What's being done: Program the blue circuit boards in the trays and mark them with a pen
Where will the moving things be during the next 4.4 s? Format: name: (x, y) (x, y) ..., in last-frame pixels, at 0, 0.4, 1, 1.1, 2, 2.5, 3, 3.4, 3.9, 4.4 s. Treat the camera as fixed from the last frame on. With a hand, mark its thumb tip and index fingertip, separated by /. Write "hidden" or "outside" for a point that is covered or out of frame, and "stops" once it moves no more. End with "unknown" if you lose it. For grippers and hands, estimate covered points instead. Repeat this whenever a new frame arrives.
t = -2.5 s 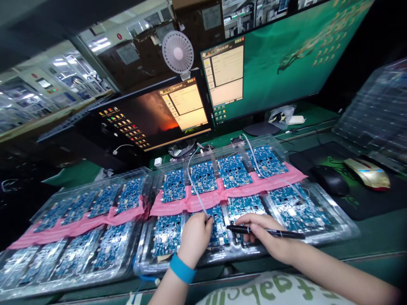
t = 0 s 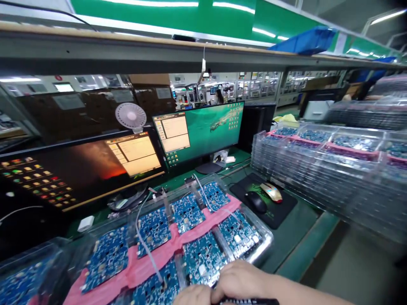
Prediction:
black marker pen: (248, 302) (281, 264) (263, 242) (261, 243) outside (186, 303) (206, 285) (210, 289) (219, 292) (267, 231)
black pen cap: hidden (209, 299) (207, 300) (207, 299) outside outside outside outside outside hidden
right hand: outside (246, 255)/(239, 263) (249, 237)/(251, 245) (250, 237)/(253, 246) outside outside (193, 277)/(198, 293) (195, 280)/(200, 297) (202, 285)/(187, 302) (248, 234)/(238, 227)

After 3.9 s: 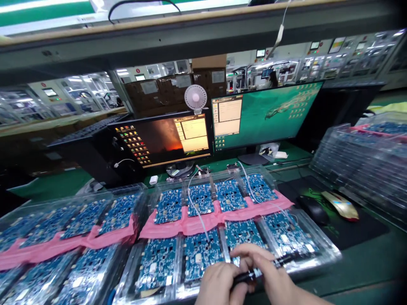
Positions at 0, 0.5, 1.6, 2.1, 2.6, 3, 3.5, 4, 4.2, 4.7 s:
black marker pen: (268, 266) (334, 237) (301, 210) (331, 189) (308, 194) (294, 197) (279, 207) (279, 209) stops
white programming cable: (251, 192) (251, 192) (258, 187) (278, 183) (274, 176) (271, 171) stops
left hand: (242, 286)/(243, 278) (289, 277)/(281, 248) (304, 279)/(281, 251) (305, 280)/(280, 253) (306, 283)/(278, 253) (294, 268)/(280, 250) (207, 247)/(206, 246) (202, 245)/(199, 250) (207, 248)/(206, 249) (208, 248)/(209, 248)
right hand: (253, 252)/(235, 258) (303, 232)/(288, 221) (298, 214)/(292, 207) (319, 191)/(319, 192) unknown

